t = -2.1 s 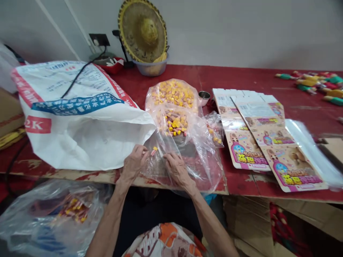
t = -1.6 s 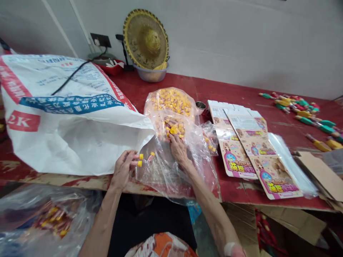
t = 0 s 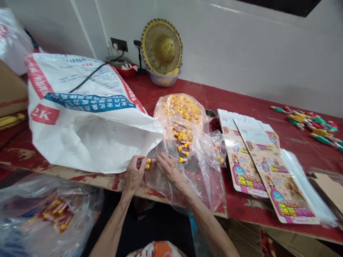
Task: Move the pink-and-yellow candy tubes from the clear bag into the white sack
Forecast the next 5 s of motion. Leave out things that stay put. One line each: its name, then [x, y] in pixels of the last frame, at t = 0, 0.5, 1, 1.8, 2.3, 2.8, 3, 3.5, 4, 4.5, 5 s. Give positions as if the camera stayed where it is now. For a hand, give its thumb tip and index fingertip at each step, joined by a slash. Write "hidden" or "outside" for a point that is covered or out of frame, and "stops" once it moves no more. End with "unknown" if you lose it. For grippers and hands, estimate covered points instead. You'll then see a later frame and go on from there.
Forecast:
pink candy tube with yellow cap: [154, 161] [159, 166] stops
pink candy tube with yellow cap: hidden hidden hidden [178, 155] [174, 163] stops
pink candy tube with yellow cap: hidden hidden hidden [185, 151] [185, 157] [185, 162] stops
right hand: [158, 160]/[155, 161] [180, 154]/[175, 149] [180, 155]/[175, 151] [182, 157]/[177, 155] [177, 166]/[171, 163] [176, 170]/[168, 163] [176, 170]/[168, 165] [176, 170]/[169, 163] [175, 170]/[169, 165] [175, 170]/[169, 162] [176, 170]/[169, 162]

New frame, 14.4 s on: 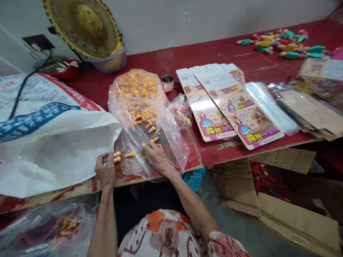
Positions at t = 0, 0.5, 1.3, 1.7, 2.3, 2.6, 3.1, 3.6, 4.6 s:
bunch of pink-and-yellow candy tubes: [114, 158] [113, 157] [113, 158] [113, 157] [113, 157] [117, 158] [122, 158] [120, 161] hidden
left hand: [110, 153]/[110, 154] [111, 153]/[110, 154] [111, 152]/[109, 154] [111, 152]/[109, 154] [111, 152]/[109, 154] [115, 152]/[114, 154] [121, 153]/[121, 154] [117, 154]/[118, 153] [120, 154]/[124, 156]

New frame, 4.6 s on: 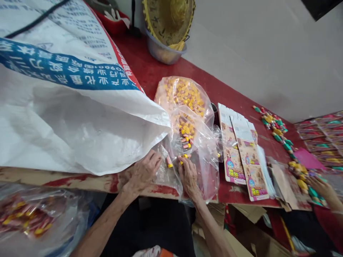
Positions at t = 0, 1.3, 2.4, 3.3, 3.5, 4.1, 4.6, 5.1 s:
pink candy tube with yellow cap: [180, 162] [174, 171] [155, 169] [155, 170] [157, 168] [159, 169] [163, 167] [171, 162]
left hand: [158, 159]/[159, 163] [151, 172]/[156, 171] [103, 123]/[97, 113] [95, 142]/[100, 142] [115, 145]/[120, 143] [109, 148]/[109, 142] [145, 172]/[148, 163] [157, 167]/[156, 168]
right hand: [181, 165]/[177, 158] [181, 173]/[176, 166] [159, 171]/[154, 167] [156, 170]/[151, 170] [158, 169]/[152, 167] [162, 171]/[156, 167] [166, 167]/[158, 168] [176, 167]/[174, 157]

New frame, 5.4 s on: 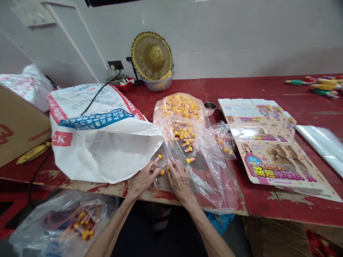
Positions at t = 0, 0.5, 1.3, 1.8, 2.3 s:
pink candy tube with yellow cap: [160, 171] hidden hidden hidden [124, 186]
left hand: [160, 167]/[159, 169] [156, 169]/[157, 170] [154, 173]/[154, 175] [145, 177]/[145, 178] [125, 184]/[122, 184]
right hand: [170, 169]/[166, 162] [173, 170]/[167, 166] [168, 171]/[162, 163] [172, 171]/[164, 166] [170, 173]/[162, 169]

